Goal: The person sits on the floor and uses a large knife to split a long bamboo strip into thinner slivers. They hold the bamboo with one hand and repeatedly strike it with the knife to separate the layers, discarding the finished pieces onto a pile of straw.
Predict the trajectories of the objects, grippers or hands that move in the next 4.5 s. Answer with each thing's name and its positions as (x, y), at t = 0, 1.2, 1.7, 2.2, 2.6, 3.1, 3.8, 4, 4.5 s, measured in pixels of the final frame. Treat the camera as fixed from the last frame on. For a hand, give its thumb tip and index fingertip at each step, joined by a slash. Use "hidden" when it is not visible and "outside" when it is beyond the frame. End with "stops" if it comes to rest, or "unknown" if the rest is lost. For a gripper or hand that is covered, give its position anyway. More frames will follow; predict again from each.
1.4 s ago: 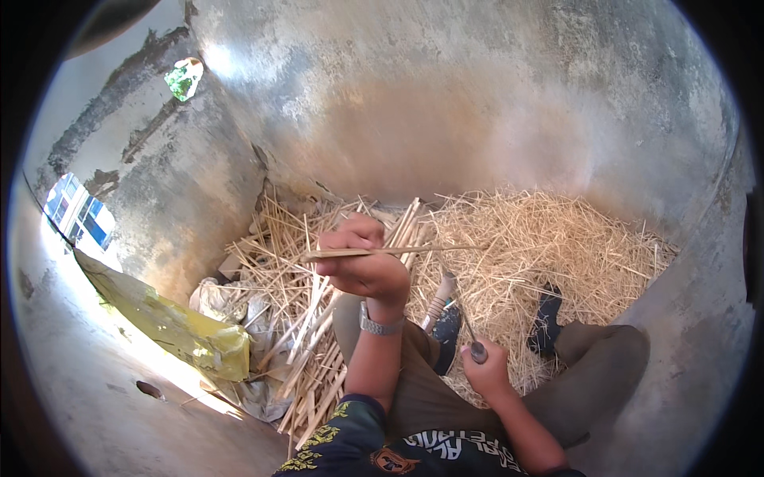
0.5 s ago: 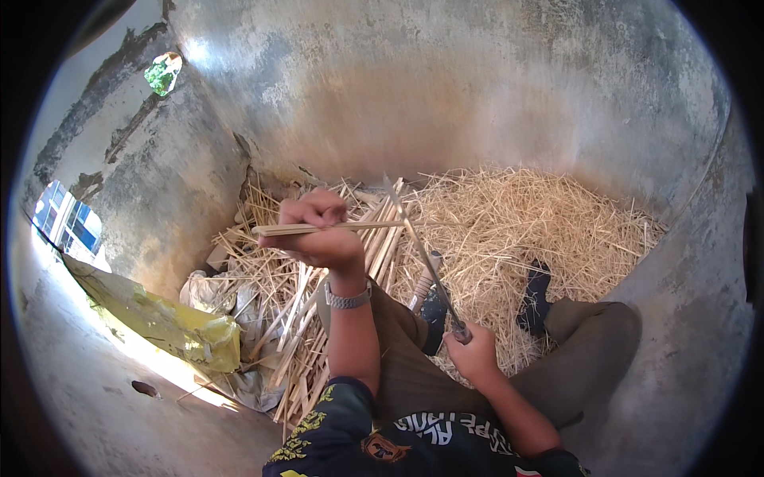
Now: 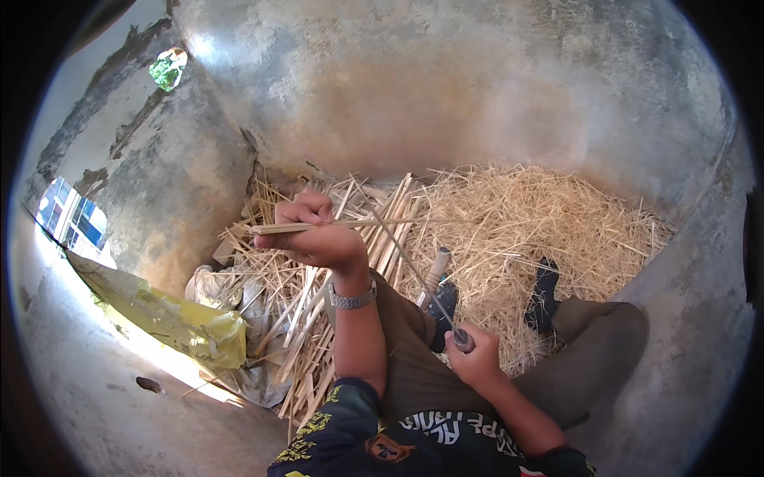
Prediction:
long bamboo strip: (352, 223) (369, 223) (369, 222) (370, 221) (376, 220) (377, 219) (366, 222) stops
large machete knife: (408, 262) (467, 276) (431, 262) (477, 255) (488, 260) (438, 257) (539, 268) (445, 249) (444, 246)
left hand: (253, 252)/(310, 221) (271, 243)/(333, 219) (268, 242)/(325, 218) (270, 233)/(320, 215) (296, 220)/(335, 208) (290, 225)/(335, 212) (299, 223)/(343, 208) (317, 222)/(352, 210) (314, 227)/(353, 208)
right hand: (451, 336)/(463, 344) (457, 328)/(467, 337) (450, 329)/(460, 340) (457, 328)/(466, 339) (463, 327)/(471, 336) (450, 336)/(461, 345) (474, 320)/(482, 334) stops

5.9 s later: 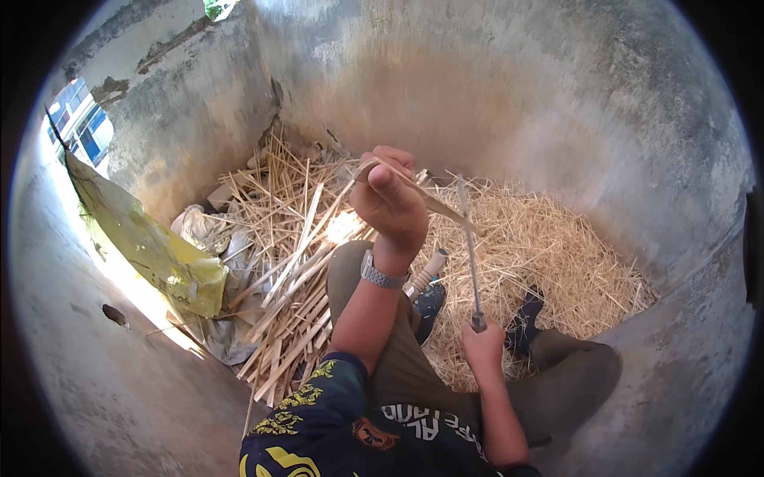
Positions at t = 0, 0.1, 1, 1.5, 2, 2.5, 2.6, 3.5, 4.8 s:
long bamboo strip: (420, 193) (417, 195) (434, 196) (436, 202) (425, 201) (425, 198) (427, 198) (423, 198) (450, 202)
large machete knife: (470, 253) (490, 254) (525, 290) (456, 252) (453, 253) (512, 279) (460, 283) (454, 250) (474, 250)
left hand: (373, 171)/(403, 174) (363, 173)/(394, 174) (373, 185)/(404, 179) (356, 183)/(396, 180) (349, 187)/(392, 180) (356, 185)/(397, 177) (363, 183)/(400, 175) (364, 187)/(401, 177) (441, 183)/(440, 189)
right hand: (467, 323)/(473, 334) (471, 324)/(475, 335) (460, 330)/(465, 345) (445, 332)/(455, 345) (458, 325)/(464, 338) (457, 327)/(462, 347) (454, 323)/(459, 340) (456, 322)/(461, 334) (468, 318)/(473, 330)

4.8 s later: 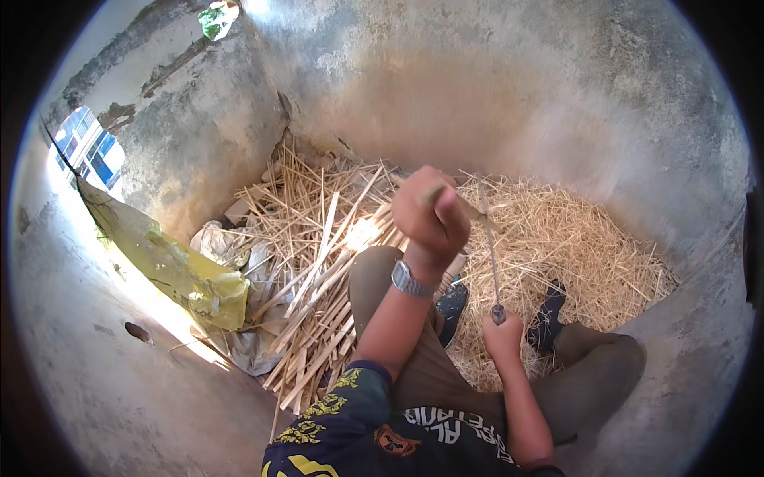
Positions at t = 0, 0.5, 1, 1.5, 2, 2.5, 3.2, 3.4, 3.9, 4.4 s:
long bamboo strip: (460, 203) (455, 197) (438, 192) (441, 199) (451, 196) (439, 205) (386, 254) (381, 253) (388, 251) (384, 233)
large machete knife: (491, 248) (494, 261) (482, 233) (447, 226) (447, 227) (471, 262) (398, 256) (481, 279) (444, 251) (390, 247)
left hand: (449, 184)/(449, 190) (443, 186)/(448, 190) (376, 175)/(396, 170) (358, 200)/(399, 180) (355, 187)/(397, 166) (289, 213)/(366, 172) (136, 302)/(178, 279) (131, 328)/(171, 303) (137, 308)/(182, 282) (137, 324)/(178, 279)
right hand: (489, 317)/(494, 328) (487, 315)/(493, 325) (473, 299)/(474, 307) (472, 297)/(474, 302) (468, 297)/(471, 300) (474, 294)/(474, 298) (456, 302)/(466, 305) (477, 307)/(477, 309) (461, 305)/(467, 311) (451, 301)/(457, 301)

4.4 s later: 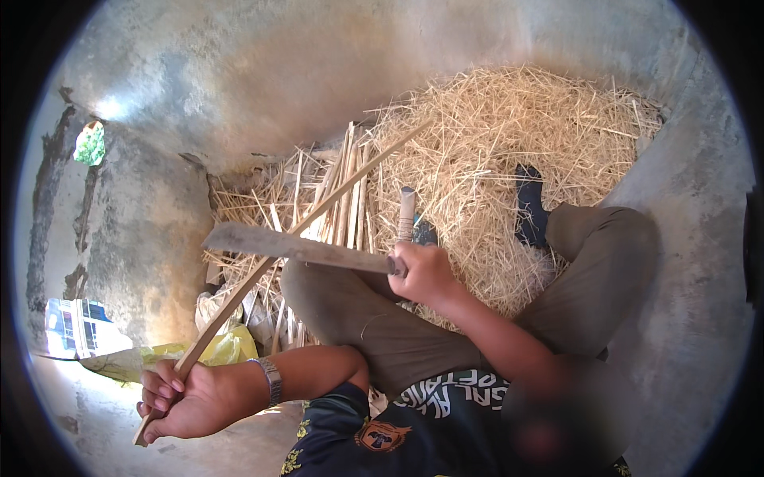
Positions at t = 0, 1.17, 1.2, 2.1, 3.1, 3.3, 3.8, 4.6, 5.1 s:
long bamboo strip: (272, 256) (259, 195) (255, 190) (259, 163) (271, 166) (268, 161) (263, 167) (238, 200) (224, 215)
large machete knife: (304, 250) (337, 186) (342, 188) (344, 176) (352, 154) (362, 163) (360, 173) (362, 180) (396, 226)
left hand: (149, 446)/(148, 406) (187, 274)/(210, 214) (189, 255)/(209, 201) (210, 185)/(191, 185) (245, 174)/(226, 165) (245, 175)/(228, 165) (236, 176)/(216, 168) (195, 225)/(180, 217) (179, 243)/(163, 238)
right hand: (396, 265)/(403, 260) (402, 252)/(414, 257) (401, 253)/(414, 259) (404, 253)/(415, 256) (401, 253)/(413, 261) (406, 251)/(414, 258) stops

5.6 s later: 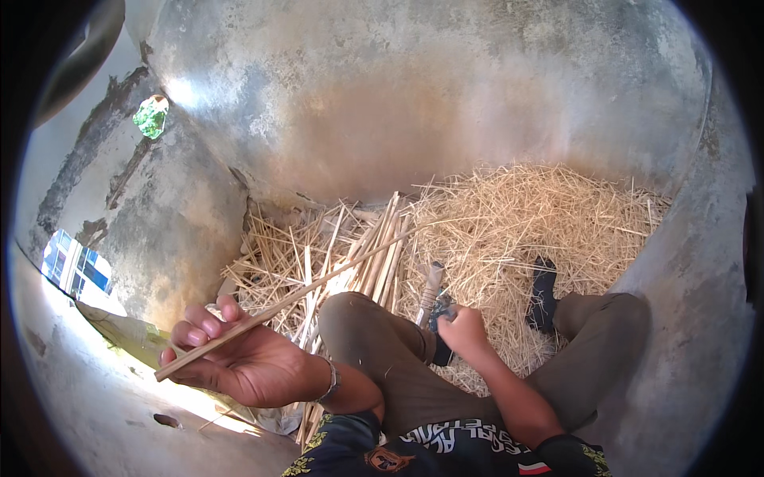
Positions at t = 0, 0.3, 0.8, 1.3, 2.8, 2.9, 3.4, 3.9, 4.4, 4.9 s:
long bamboo strip: (298, 295) (297, 302) (310, 304) (309, 286) (332, 282) (331, 289) (333, 291) (350, 313) (337, 311) (315, 292)
large machete knife: (430, 286) (427, 296) (420, 286) (435, 263) (362, 282) (385, 287) (438, 300) (455, 282) (463, 296) (454, 225)
left hand: (180, 371)/(162, 345) (176, 381)/(160, 353) (161, 390)/(152, 371) (156, 352)/(163, 328) (164, 347)/(187, 317) (158, 362)/(180, 330) (154, 370)/(177, 338) (162, 422)/(177, 396) (150, 413)/(160, 385) (161, 370)/(196, 342)
right hand: (440, 317)/(442, 315) (441, 321)/(444, 323) (444, 319)/(447, 317) (447, 318)/(451, 322) (427, 324)/(431, 322) (434, 321)/(435, 319) (444, 322)/(447, 320) (454, 318)/(457, 319) (465, 324)/(468, 323) (455, 290)/(457, 299)

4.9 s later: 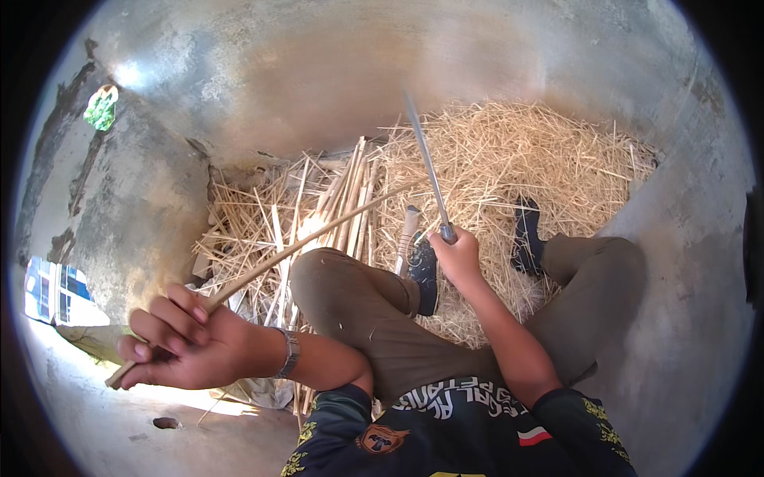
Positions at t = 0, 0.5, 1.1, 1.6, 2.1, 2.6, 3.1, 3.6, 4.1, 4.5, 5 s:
long bamboo strip: (272, 261) (268, 280) (272, 254) (263, 263) (254, 268) (250, 271) (251, 269) (257, 271) (281, 272) (297, 258) (286, 267)
large machete knife: (427, 165) (414, 204) (439, 183) (431, 192) (412, 202) (416, 246) (417, 246) (411, 218) (427, 240) (343, 227) (373, 206)
left hand: (127, 392)/(149, 352) (133, 407)/(166, 378) (121, 374)/(154, 342) (117, 368)/(146, 334) (117, 368)/(146, 334) (118, 367)/(144, 331) (117, 367)/(144, 329) (114, 368)/(145, 338) (114, 400)/(140, 365) (110, 402)/(138, 369) (117, 406)/(140, 371)
right hand: (434, 235)/(437, 245) (435, 276)/(443, 285) (442, 269)/(447, 279) (434, 276)/(440, 281) (434, 280)/(438, 283) (431, 282)/(437, 286) (435, 276)/(439, 276) (440, 274)/(444, 278) (431, 261)/(435, 262) (414, 253)/(420, 254) (421, 256)/(423, 254)

